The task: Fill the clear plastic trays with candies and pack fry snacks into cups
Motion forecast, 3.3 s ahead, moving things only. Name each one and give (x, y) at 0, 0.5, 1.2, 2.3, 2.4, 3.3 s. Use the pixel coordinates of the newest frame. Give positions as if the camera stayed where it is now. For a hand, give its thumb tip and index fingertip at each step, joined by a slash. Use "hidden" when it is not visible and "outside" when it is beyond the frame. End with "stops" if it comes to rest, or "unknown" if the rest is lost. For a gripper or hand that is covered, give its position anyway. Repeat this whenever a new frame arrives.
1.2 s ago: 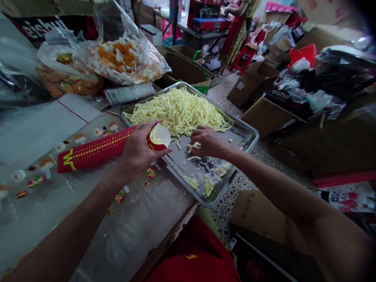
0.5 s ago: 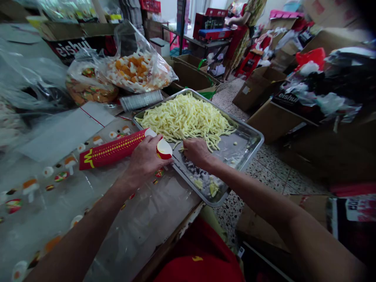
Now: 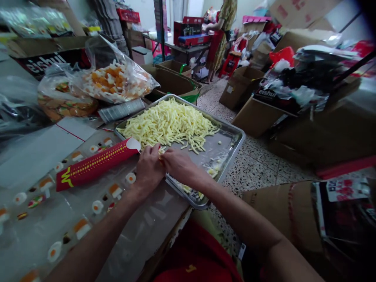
small bunch of yellow fry snacks: (163, 150) (161, 153) (159, 156) (158, 159) (159, 159) hidden
small bunch of yellow fry snacks: hidden hidden (192, 152) (195, 155) (193, 154) (167, 152)
left hand: (162, 159)/(162, 146) (168, 158)/(166, 145) (167, 161)/(160, 140) (167, 163)/(160, 143) (167, 163)/(161, 143) (175, 165)/(168, 141)
right hand: (165, 161)/(163, 165) (164, 154)/(162, 149) (186, 146)/(188, 147) (194, 159)/(199, 153) (195, 158)/(197, 157) (177, 154)/(172, 152)

